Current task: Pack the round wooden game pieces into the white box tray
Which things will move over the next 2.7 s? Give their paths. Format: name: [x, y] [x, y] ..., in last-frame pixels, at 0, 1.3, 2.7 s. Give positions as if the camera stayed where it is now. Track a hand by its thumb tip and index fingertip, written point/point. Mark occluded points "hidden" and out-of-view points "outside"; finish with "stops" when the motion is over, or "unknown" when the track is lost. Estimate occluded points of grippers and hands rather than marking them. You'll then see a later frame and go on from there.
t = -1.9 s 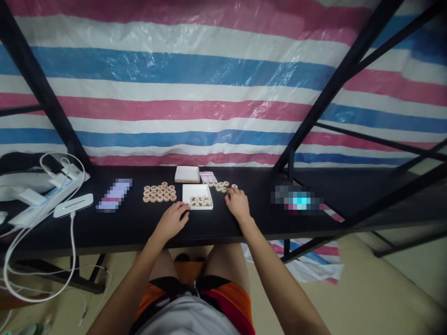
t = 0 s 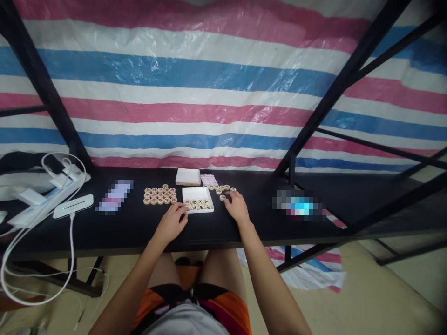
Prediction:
round wooden piece with black character: [223, 197] [207, 198] [206, 197]
right hand: [227, 199]/[225, 193] [208, 197]/[204, 196] [200, 202]/[198, 198]

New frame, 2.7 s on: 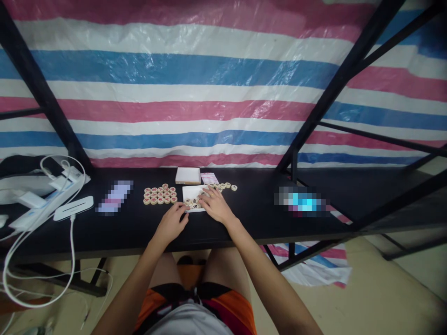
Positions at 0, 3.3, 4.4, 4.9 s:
round wooden piece with black character: hidden [219, 190] [201, 194] [202, 195]
right hand: [200, 201]/[198, 198] [221, 189]/[220, 183] [200, 193]/[198, 194] [202, 195]/[200, 194]

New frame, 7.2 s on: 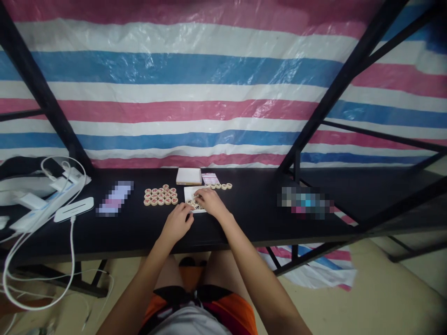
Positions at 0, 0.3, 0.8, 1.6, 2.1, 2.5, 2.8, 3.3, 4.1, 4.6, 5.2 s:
round wooden piece with black character: [229, 186] [229, 186] [229, 186] [229, 188] [193, 195] stops
round wooden piece with black character: [223, 187] [223, 187] [223, 187] [223, 187] [223, 187] [223, 187] [223, 187] [222, 188] [208, 192] stops
right hand: [197, 196]/[195, 194] [196, 195]/[195, 198] [204, 194]/[196, 190] [231, 189]/[232, 190] [194, 194]/[194, 194] [189, 195]/[190, 194] [198, 186]/[198, 188] [223, 190]/[222, 187] [207, 192]/[204, 192] [206, 191]/[203, 194] [222, 191]/[220, 184]

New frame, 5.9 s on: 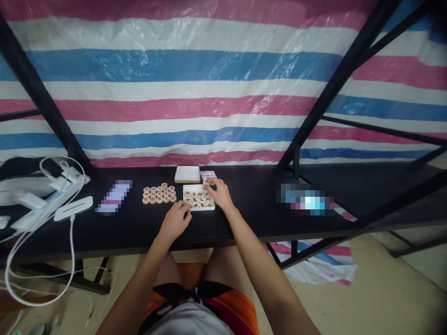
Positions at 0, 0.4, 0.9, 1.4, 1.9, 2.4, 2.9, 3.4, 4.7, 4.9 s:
round wooden piece with black character: hidden hidden hidden hidden [212, 186] [209, 185] [195, 190] stops
right hand: [208, 185]/[207, 183] [203, 190]/[202, 188] [202, 190]/[199, 190] [202, 191]/[199, 191] [218, 191]/[207, 182] [210, 185]/[209, 183] [195, 190]/[194, 192] [194, 189]/[193, 190] [215, 187]/[212, 185] [210, 183]/[208, 182]

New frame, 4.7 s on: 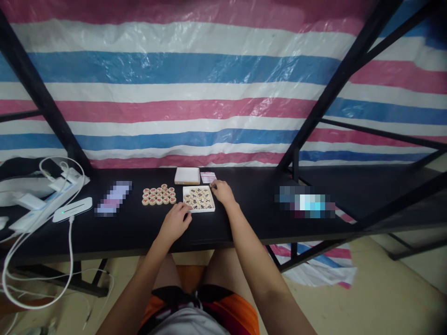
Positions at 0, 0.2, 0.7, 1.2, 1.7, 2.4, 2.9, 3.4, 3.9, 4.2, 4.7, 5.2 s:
round wooden piece with black character: [213, 185] [209, 183] [186, 191] stops
round wooden piece with red character: [172, 200] [172, 200] [172, 200] [172, 200] [172, 200] [172, 200] [173, 200] [174, 201] [174, 202] [199, 201] [206, 200] [206, 202]
left hand: [189, 213]/[194, 211] [189, 212]/[193, 211] [189, 213]/[193, 211] [189, 213]/[193, 210] [188, 212]/[191, 210] [177, 208]/[179, 204] [175, 208]/[175, 200] [176, 208]/[175, 202] [177, 208]/[178, 208] [199, 205]/[202, 206] [204, 202]/[207, 199] [174, 207]/[173, 202]
right hand: [215, 188]/[212, 186] [209, 184]/[208, 183] [185, 191]/[186, 190] [203, 184]/[199, 185] [209, 188]/[205, 188] stops

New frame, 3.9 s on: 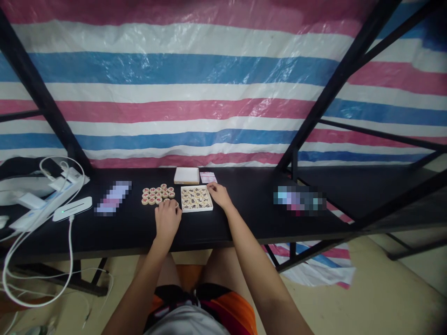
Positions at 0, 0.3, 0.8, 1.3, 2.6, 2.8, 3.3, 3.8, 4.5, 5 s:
round wooden piece with red character: [173, 202] [198, 201] [204, 199] stops
round wooden piece with red character: [166, 201] [166, 201] [166, 201] [166, 201] [198, 201] stops
round wooden piece with red character: [159, 200] [159, 200] [159, 200] [159, 200] [159, 200] [159, 200] [159, 200] [161, 198] [190, 203] [192, 203]
left hand: [176, 207]/[177, 208] [197, 205]/[200, 206] [202, 202]/[206, 199] [173, 207]/[172, 202] [200, 206]/[203, 208] [201, 205]/[204, 207] [170, 203]/[172, 201] [171, 203]/[173, 200] [190, 208]/[192, 210] [182, 201]/[185, 200]

